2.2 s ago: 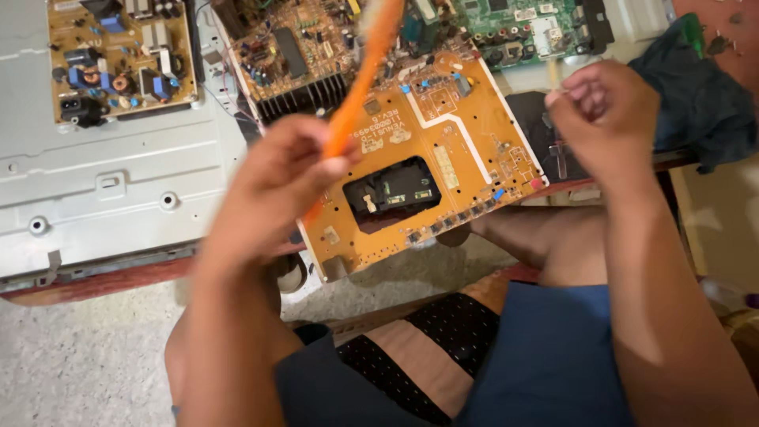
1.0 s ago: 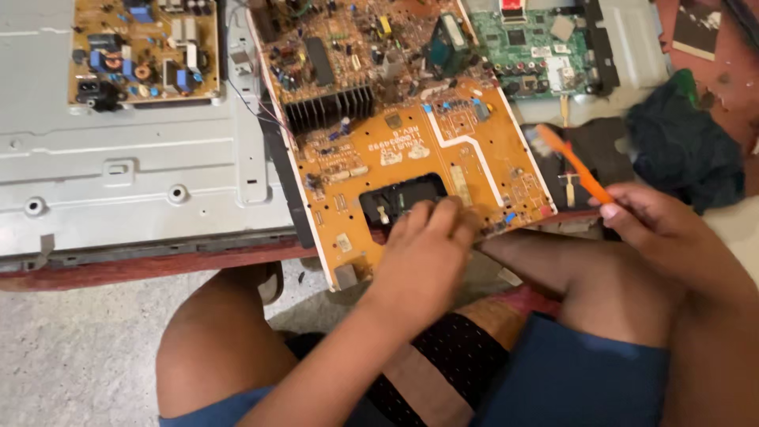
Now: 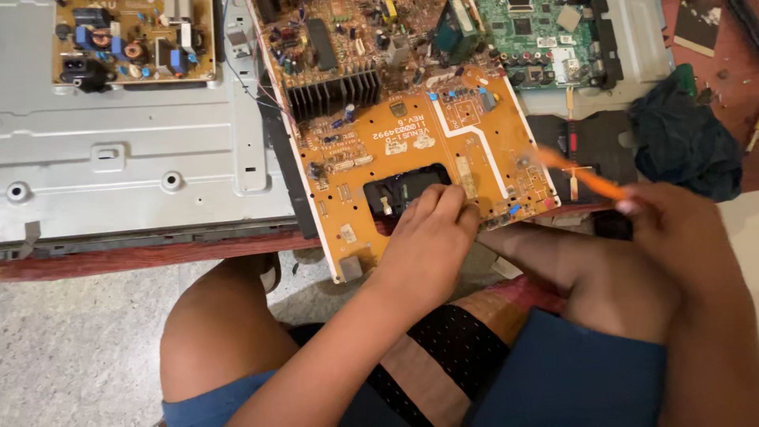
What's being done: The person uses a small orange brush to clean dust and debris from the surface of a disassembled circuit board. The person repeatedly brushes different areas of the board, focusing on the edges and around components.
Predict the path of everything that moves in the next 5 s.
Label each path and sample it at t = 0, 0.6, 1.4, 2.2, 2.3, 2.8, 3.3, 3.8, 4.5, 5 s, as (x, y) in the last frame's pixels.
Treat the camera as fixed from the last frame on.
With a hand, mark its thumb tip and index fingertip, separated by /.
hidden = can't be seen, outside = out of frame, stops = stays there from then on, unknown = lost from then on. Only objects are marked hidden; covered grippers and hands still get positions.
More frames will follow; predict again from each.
orange toothbrush: (605, 187) (575, 206) (566, 209) (565, 217) (562, 217) (565, 215) (584, 183) (572, 206) (637, 136) (668, 108)
left hand: (447, 250)/(470, 216) (476, 235)/(492, 173) (501, 218)/(505, 157) (508, 227)/(504, 158) (507, 233)/(504, 161) (510, 233)/(511, 165) (541, 298)/(559, 233) (448, 258)/(453, 212) (458, 244)/(448, 213) (480, 229)/(455, 217)
right hand: (623, 205)/(632, 195) (593, 235)/(582, 218) (583, 233)/(560, 239) (582, 230)/(559, 246) (576, 229)/(558, 253) (580, 228)/(570, 253) (587, 207)/(576, 208) (579, 228)/(577, 214) (632, 159)/(617, 155) (592, 137)/(616, 123)

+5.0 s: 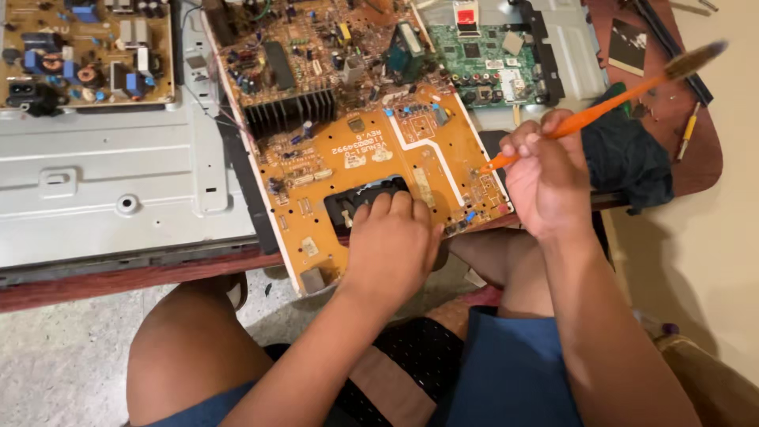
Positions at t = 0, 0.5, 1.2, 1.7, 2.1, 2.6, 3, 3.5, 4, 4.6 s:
orange toothbrush: (589, 115) (586, 122) (570, 116) (568, 113) (576, 117) (588, 136) (581, 137) (584, 132) (577, 124) (492, 133)
left hand: (439, 230)/(416, 221) (443, 224)/(418, 215) (439, 220)/(421, 208) (439, 221)/(422, 208) (437, 260)/(415, 225) (414, 244)/(416, 225) (416, 243)/(417, 225) (410, 252)/(414, 228) stops
right hand: (531, 142)/(549, 129) (523, 142)/(547, 134) (519, 132)/(542, 122) (517, 131)/(537, 122) (524, 140)/(534, 140) (555, 135)/(556, 148) (558, 130)/(560, 144) (533, 129)/(551, 141) (529, 128)/(545, 135) (464, 158)/(475, 167)

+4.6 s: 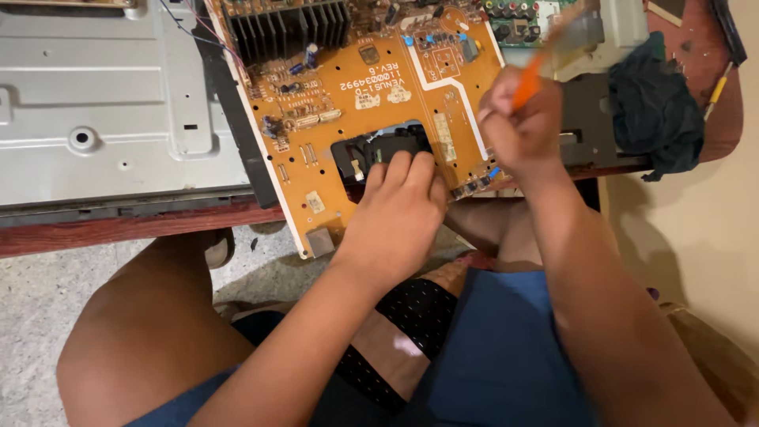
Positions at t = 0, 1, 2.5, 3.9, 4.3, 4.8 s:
orange toothbrush: (530, 81) (616, 63) (597, 68) (602, 68) (594, 70) (602, 69)
left hand: (423, 214)/(428, 193) (435, 211)/(433, 182) (428, 215)/(430, 185) (444, 211)/(433, 186) (479, 157)/(506, 104) (474, 159)/(501, 105)
right hand: (491, 109)/(505, 120) (551, 80)/(566, 84) (541, 84)/(558, 95) (557, 73)/(557, 98) (552, 72)/(549, 90) (563, 69)/(562, 82)

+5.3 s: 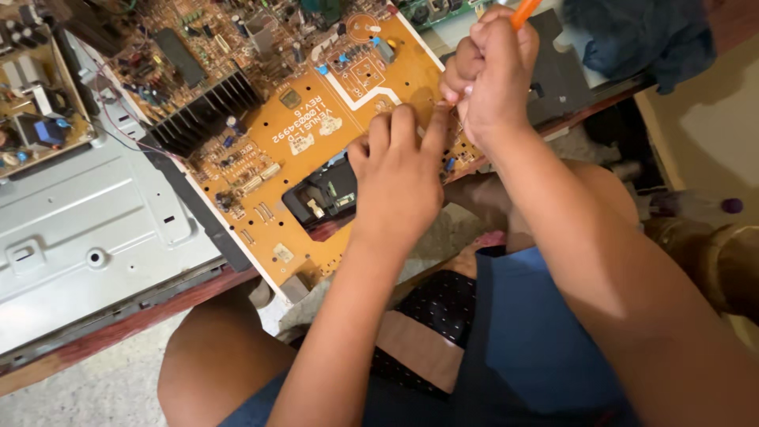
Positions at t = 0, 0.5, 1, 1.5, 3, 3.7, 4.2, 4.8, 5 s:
orange toothbrush: (521, 17) (509, 21) (512, 24) (523, 32) hidden (528, 17) (544, 17) (532, 33) (527, 38)
left hand: (425, 159)/(438, 103) (431, 156)/(433, 120) (429, 166)/(430, 113) (434, 163)/(435, 109) (418, 165)/(430, 112) (403, 194)/(421, 148) (378, 192)/(383, 153) (347, 183)/(342, 186) (343, 186)/(338, 189)
right hand: (483, 22)/(486, 36) (471, 29)/(477, 44) (479, 29)/(480, 36) (507, 9)/(500, 56) (469, 33)/(473, 57) (489, 36)/(494, 52) (506, 35)/(503, 61) (501, 30)/(493, 82) (495, 32)/(492, 81)

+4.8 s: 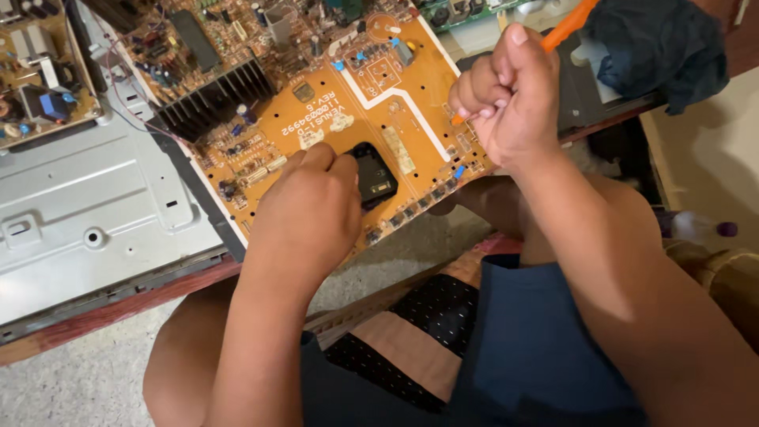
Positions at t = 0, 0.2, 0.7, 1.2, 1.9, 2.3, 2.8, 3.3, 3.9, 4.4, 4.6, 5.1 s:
orange toothbrush: (557, 36) (552, 41) (559, 38) (562, 16) (524, 64) (476, 121) (447, 118) (435, 131) (448, 138) (497, 135) (480, 128) (563, 6)
left hand: (350, 183)/(344, 186) (346, 186)/(340, 189) (336, 188)/(334, 192) (337, 192)/(335, 191) (346, 190)/(343, 187) (360, 184)/(360, 165) (372, 164)/(380, 114) (369, 155)/(374, 132) (350, 136)/(353, 120) (369, 132)/(369, 132) (350, 142)/(356, 129) (432, 216)/(410, 196)
right hand: (524, 30)/(512, 86) (518, 32)/(511, 85) (505, 47)/(518, 79) (565, 15)/(541, 44) (529, 30)/(523, 81) (503, 116)/(494, 108) (493, 110)/(471, 108) (478, 134)/(460, 126) (472, 131)/(461, 117) (509, 150)/(498, 121) (515, 137)/(506, 120) (536, 20)/(531, 87)

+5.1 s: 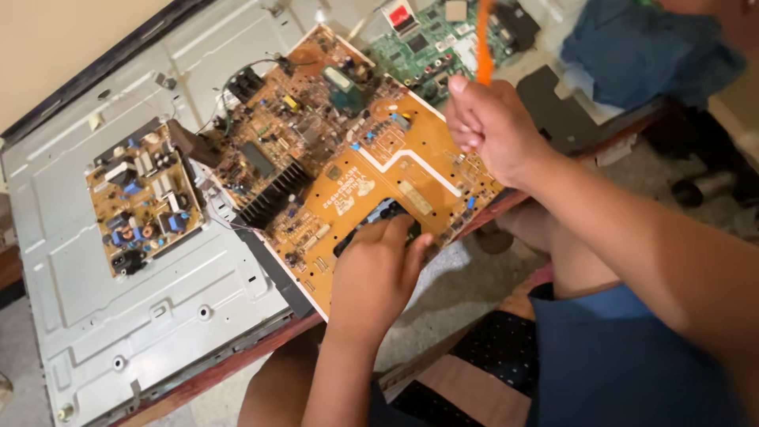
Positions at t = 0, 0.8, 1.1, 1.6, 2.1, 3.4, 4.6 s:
orange toothbrush: (484, 65) (491, 78) (507, 78) (482, 82) (475, 73) (463, 74) (532, 17)
left hand: (425, 241)/(407, 228) (405, 245)/(402, 239) (403, 247)/(395, 244) (408, 240)/(406, 221) (450, 204)/(446, 162) (469, 215)/(449, 185) (462, 222)/(451, 187)
right hand: (463, 81)/(484, 124) (454, 85)/(474, 129) (469, 81)/(486, 130) (445, 93)/(473, 130) (438, 87)/(467, 122) (426, 93)/(449, 115) (520, 10)/(501, 72)

